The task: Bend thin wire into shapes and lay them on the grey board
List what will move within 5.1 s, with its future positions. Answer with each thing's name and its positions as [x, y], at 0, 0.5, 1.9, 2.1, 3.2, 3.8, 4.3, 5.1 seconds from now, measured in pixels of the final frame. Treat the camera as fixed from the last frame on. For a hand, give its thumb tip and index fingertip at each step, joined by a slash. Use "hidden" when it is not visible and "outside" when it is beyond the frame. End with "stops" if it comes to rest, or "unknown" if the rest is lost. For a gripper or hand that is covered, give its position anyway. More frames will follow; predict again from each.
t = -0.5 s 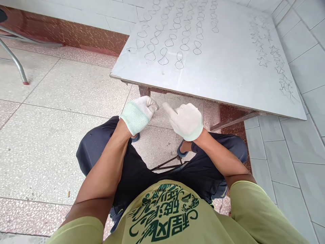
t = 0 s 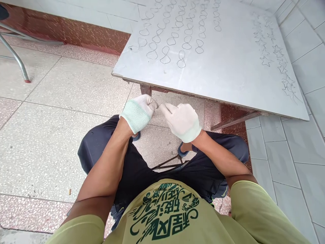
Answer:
thin wire bent into a star: [157, 104] [160, 105] [185, 83] [185, 83] [180, 90] [182, 88] [175, 83] [174, 83]
left hand: [153, 105]/[153, 110] [159, 106]/[156, 108] [186, 90]/[177, 95] [186, 89]/[177, 95] [183, 95]/[169, 109] [189, 96]/[171, 112] [178, 92]/[169, 104] [178, 91]/[169, 104]
right hand: [169, 112]/[161, 108] [174, 108]/[170, 109] [188, 93]/[185, 98] [184, 92]/[183, 97] [181, 95]/[177, 105] [177, 93]/[188, 107] [178, 94]/[175, 100] unknown

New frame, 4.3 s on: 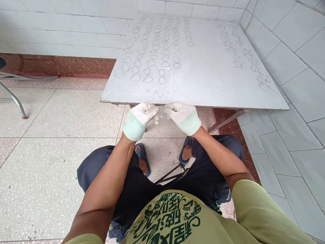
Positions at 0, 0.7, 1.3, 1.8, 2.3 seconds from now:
left hand: [162, 107]/[157, 119] [161, 106]/[156, 119] [166, 107]/[158, 124] [168, 108]/[159, 125] unknown

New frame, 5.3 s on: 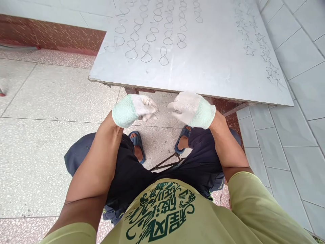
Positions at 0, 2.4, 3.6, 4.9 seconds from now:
thin wire bent into a star: [161, 110] [160, 97] [163, 99] [162, 92]
left hand: [159, 113]/[149, 115] [164, 105]/[152, 112] [169, 99]/[162, 109] [163, 91]/[165, 96]
right hand: [171, 110]/[172, 112] [167, 96]/[170, 109] [169, 96]/[172, 104] [164, 97]/[168, 103]

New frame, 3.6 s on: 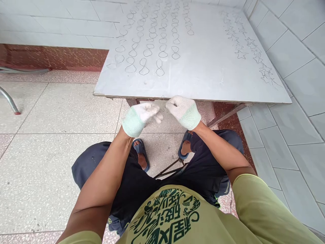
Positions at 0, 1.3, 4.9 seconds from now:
thin wire bent into a star: [161, 107] [160, 100] [159, 104]
left hand: [167, 106]/[161, 116] [160, 100]/[163, 103] [163, 105]/[161, 111]
right hand: [167, 103]/[170, 111] [162, 104]/[166, 110] [164, 108]/[165, 116]

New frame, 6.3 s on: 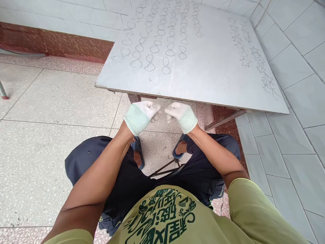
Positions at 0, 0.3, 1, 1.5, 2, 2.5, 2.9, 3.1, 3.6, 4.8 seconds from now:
thin wire bent into a star: [161, 104] [163, 102] [167, 105] [164, 101] [160, 101] [159, 105] [160, 111] [160, 113] [162, 111] [162, 105]
left hand: [166, 105]/[157, 113] [167, 104]/[158, 114] [169, 105]/[159, 115] [167, 106]/[154, 113] [162, 105]/[151, 110] [160, 108]/[151, 113] [160, 112]/[153, 117] [160, 114]/[153, 119] [160, 115]/[149, 120] [164, 107]/[153, 113]
right hand: [159, 108]/[168, 116] [162, 110]/[169, 117] [159, 110]/[169, 117] [162, 105]/[171, 111] [160, 113]/[166, 105] [161, 111]/[169, 113] [164, 112]/[164, 116] [165, 115]/[163, 117] [165, 107]/[167, 115] [161, 111]/[166, 116]

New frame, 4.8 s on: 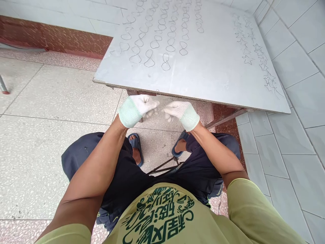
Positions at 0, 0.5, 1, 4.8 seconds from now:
thin wire bent into a star: [160, 102] [165, 97] [163, 96] hidden
left hand: [163, 105]/[151, 111] [167, 106]/[163, 109] [166, 96]/[162, 104] [163, 95]/[158, 105]

